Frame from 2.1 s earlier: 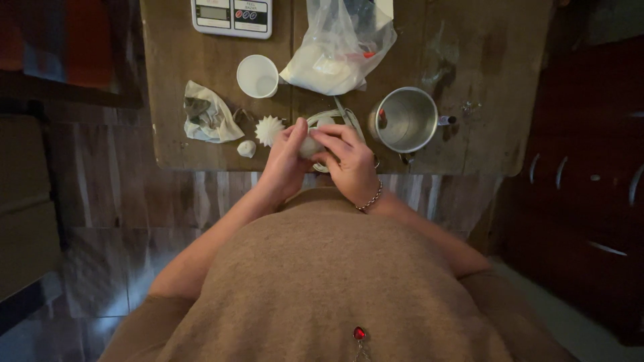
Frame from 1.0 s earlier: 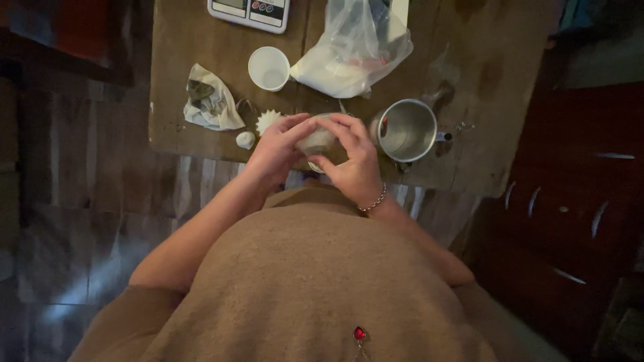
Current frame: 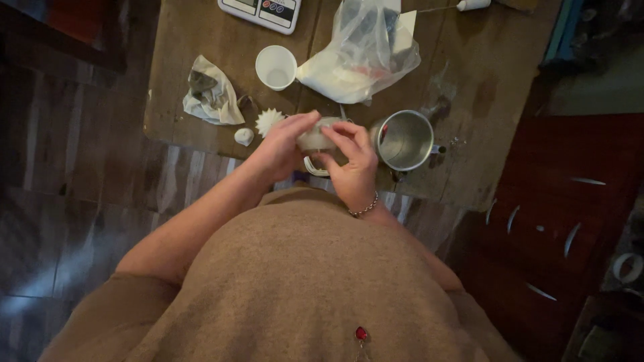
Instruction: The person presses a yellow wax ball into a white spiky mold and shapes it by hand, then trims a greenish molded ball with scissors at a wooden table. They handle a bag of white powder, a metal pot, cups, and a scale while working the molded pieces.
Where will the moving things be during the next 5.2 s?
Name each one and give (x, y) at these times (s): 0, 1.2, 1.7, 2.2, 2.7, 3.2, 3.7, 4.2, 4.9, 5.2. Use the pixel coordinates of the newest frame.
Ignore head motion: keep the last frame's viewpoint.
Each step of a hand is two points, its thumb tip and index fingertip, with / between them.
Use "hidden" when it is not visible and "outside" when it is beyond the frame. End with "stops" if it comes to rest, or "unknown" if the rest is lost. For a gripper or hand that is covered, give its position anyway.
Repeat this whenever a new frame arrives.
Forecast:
pale green molded candle: hidden (318, 120) (317, 123) (317, 127) (319, 128) (307, 125) (301, 130) (293, 127) (271, 123) (231, 125)
translucent silicone mold: (319, 136) (321, 137) (314, 139) (313, 145) (317, 149) (318, 149) (317, 152) (315, 151) (326, 152) (316, 152)
left hand: (310, 115)/(322, 117) (309, 119)/(326, 116) (313, 120)/(320, 116) (310, 123)/(315, 114) (309, 120)/(321, 119) (295, 111)/(308, 114) (287, 113)/(306, 120) (284, 115)/(284, 109) (253, 106)/(272, 113) (225, 118)/(236, 112)
right hand: (316, 156)/(325, 129) (322, 152)/(330, 118) (313, 156)/(323, 125) (316, 158)/(324, 132) (330, 152)/(327, 140) (335, 150)/(331, 138) (337, 152)/(328, 137) (330, 146)/(328, 133) (341, 144)/(336, 132) (328, 147)/(326, 135)

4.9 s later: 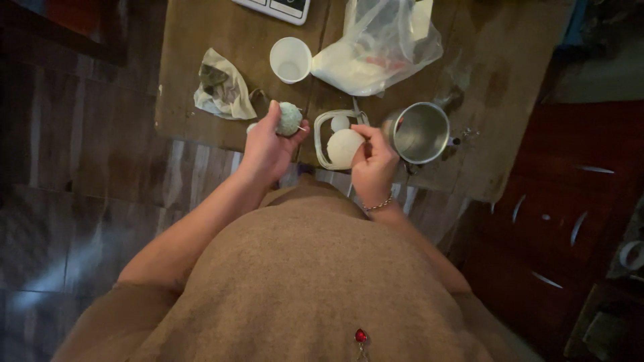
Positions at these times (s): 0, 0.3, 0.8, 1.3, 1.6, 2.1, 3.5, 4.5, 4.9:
pale green molded candle: (288, 119) (249, 122) (205, 149) (189, 160) (198, 162) (244, 152) (318, 135) (334, 139) (334, 139)
translucent silicone mold: (345, 148) (332, 147) (254, 123) (256, 93) (257, 76) (258, 51) stops
metal scissors: (360, 118) (360, 118) (360, 118) (360, 118) (360, 118) (360, 118) (357, 188) stops
left hand: (270, 102)/(289, 109) (244, 116)/(253, 109) (209, 151)/(205, 138) (196, 168)/(183, 151) (210, 172)/(194, 148) (249, 160)/(241, 139) (316, 137)/(320, 121) (332, 143)/(333, 124) (333, 144)/(333, 124)
right hand: (361, 140)/(356, 128) (344, 142)/(342, 130) (268, 114)/(256, 102) (224, 61)/(228, 58) (237, 59)/(238, 44) (286, 146)/(282, 134) (366, 217)/(372, 216) (360, 216)/(369, 215) (360, 215)/(372, 216)

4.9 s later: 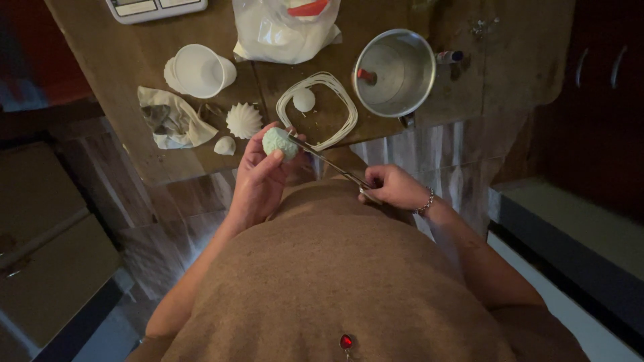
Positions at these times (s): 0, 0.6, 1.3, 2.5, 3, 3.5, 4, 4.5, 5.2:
pale green molded candle: (280, 144) (281, 142) (280, 137) (290, 142) (289, 143) (278, 140) (267, 133) (271, 136) (273, 137)
metal scissors: (340, 169) (340, 169) (339, 167) (343, 172) (342, 172) (352, 156) (345, 152) (335, 158) (335, 157)
left hand: (278, 153)/(274, 125) (280, 150)/(277, 123) (276, 145)/(277, 122) (285, 149)/(287, 126) (284, 148)/(288, 127) (269, 142)/(275, 128) (266, 137)/(266, 118) (273, 136)/(271, 123) (276, 135)/(276, 122)
right hand: (359, 197)/(373, 193) (363, 191)/(377, 191) (360, 194)/(374, 190) (360, 197)/(378, 194) (359, 194)/(374, 196) (367, 187)/(371, 187) (353, 188)/(361, 180) (337, 188)/(344, 180) (339, 180)/(342, 183)

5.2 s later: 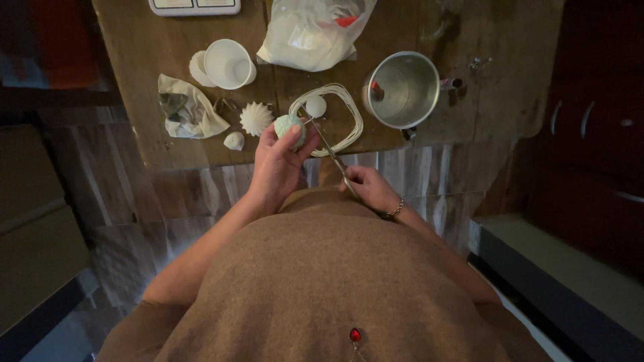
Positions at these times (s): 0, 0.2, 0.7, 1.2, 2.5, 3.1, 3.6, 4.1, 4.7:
pale green molded candle: (290, 131) (290, 130) (289, 127) (289, 128) (289, 129) (289, 129) (275, 130) (259, 140) (258, 140)
metal scissors: (338, 163) (338, 164) (338, 161) (337, 161) (337, 159) (337, 160) (344, 143) (333, 124) (294, 124)
left hand: (294, 128)/(294, 118) (294, 128)/(294, 118) (293, 125)/(295, 116) (293, 124)/(295, 115) (293, 126)/(296, 117) (291, 125)/(296, 118) (274, 126)/(277, 120) (254, 137)/(263, 128) (248, 131)/(262, 124)
right hand: (341, 184)/(343, 187) (343, 183)/(343, 186) (344, 180)/(343, 185) (344, 180)/(343, 185) (346, 179)/(347, 185) (346, 177)/(351, 184) (360, 171)/(368, 172) (354, 146)/(369, 149) (350, 142)/(357, 136)

